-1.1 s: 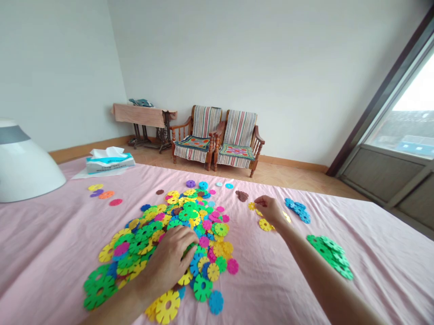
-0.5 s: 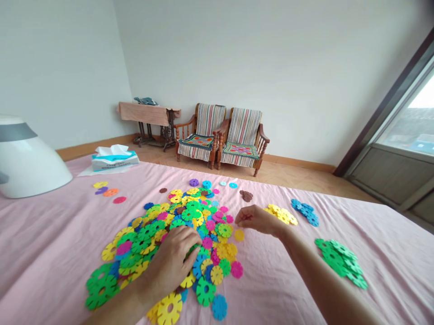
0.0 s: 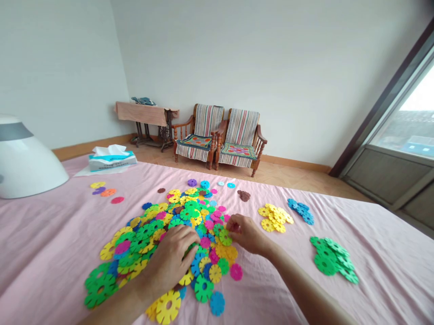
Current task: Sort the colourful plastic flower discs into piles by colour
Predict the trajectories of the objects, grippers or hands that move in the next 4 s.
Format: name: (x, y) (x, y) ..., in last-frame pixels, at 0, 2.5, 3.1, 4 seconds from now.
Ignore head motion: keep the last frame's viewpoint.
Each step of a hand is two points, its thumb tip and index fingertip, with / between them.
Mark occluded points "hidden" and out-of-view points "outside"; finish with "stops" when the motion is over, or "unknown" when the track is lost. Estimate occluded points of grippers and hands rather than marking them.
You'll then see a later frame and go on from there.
small yellow flower disc: (235, 232) (259, 193) stops
right hand: (234, 236)/(228, 234) (268, 200)/(265, 201) (240, 257)/(234, 256) unknown

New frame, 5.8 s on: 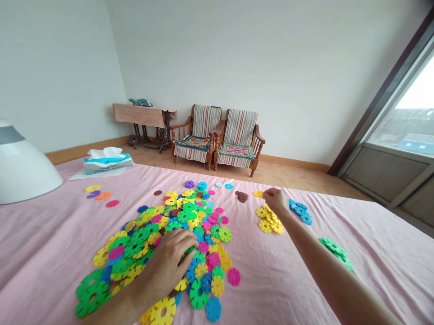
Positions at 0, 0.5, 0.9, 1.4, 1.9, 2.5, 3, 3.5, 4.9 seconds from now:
small yellow flower disc: hidden hidden (223, 257) (224, 255) (226, 254) (260, 203) (261, 193) (261, 196) hidden
small yellow flower disc: hidden hidden hidden hidden hidden (226, 264) (226, 264) (226, 264) (265, 192)
right hand: (266, 196)/(264, 197) (265, 189)/(265, 191) (245, 233)/(240, 233) (230, 261)/(226, 254) (235, 258)/(231, 253) (264, 204)/(264, 205) (267, 196)/(267, 192) (253, 225)/(252, 227) (267, 186)/(269, 185)

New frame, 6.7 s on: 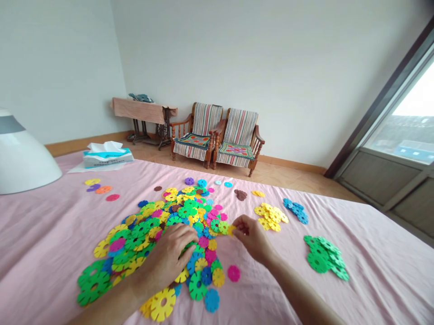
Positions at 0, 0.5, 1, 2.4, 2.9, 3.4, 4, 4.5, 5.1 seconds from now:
small yellow flower disc: (231, 230) (248, 209) (260, 194) hidden hidden hidden hidden hidden hidden
small yellow flower disc: (212, 245) (212, 245) (212, 245) (231, 227) (266, 192) (263, 193) stops
small yellow flower disc: hidden hidden hidden hidden hidden hidden hidden (222, 240) (231, 249)
small yellow flower disc: hidden hidden hidden hidden hidden hidden hidden (217, 238) (225, 243)

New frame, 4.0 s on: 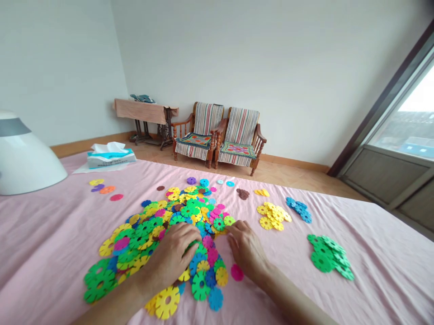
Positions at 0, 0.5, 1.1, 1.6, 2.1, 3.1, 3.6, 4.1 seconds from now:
small yellow flower disc: hidden (225, 239) (234, 248) (265, 192) (266, 193) hidden hidden hidden
small yellow flower disc: hidden (220, 237) (228, 242) (228, 242) (228, 242) (230, 242) (252, 212) (266, 193)
right hand: (232, 236)/(223, 236) (227, 243)/(221, 238) (240, 255)/(238, 249) (268, 199)/(268, 200) (270, 189)/(272, 191) (237, 243)/(235, 239) unknown

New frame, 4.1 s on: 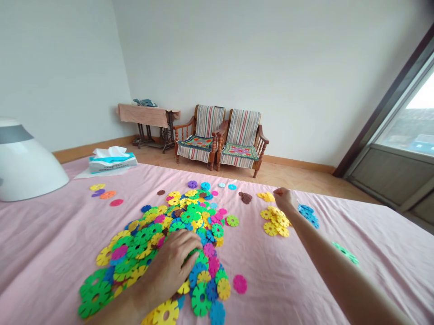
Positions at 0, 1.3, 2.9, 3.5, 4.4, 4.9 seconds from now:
small yellow flower disc: hidden (240, 254) (240, 254) (244, 253) (270, 196) hidden
right hand: (272, 193)/(270, 194) (250, 254)/(241, 251) unknown

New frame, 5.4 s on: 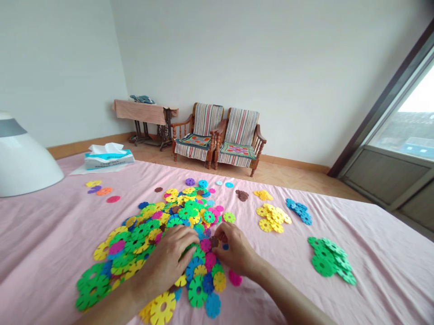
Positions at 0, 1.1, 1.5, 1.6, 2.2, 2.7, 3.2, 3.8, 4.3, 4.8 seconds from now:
small brown flower disc: (214, 242) (239, 216) (235, 221) (240, 214) (246, 199) stops
small yellow flower disc: (228, 243) (228, 243) (228, 243) (228, 243) (228, 243) (228, 243) (228, 246) (266, 209) (266, 193) (264, 194)
right hand: (219, 251)/(216, 242) (242, 220)/(246, 231) (240, 226)/(242, 233) (245, 217)/(244, 223) (248, 205)/(248, 210) (235, 257)/(233, 246) (233, 251)/(232, 245) (269, 211)/(269, 212) (268, 186)/(271, 186) (263, 188)/(266, 185)

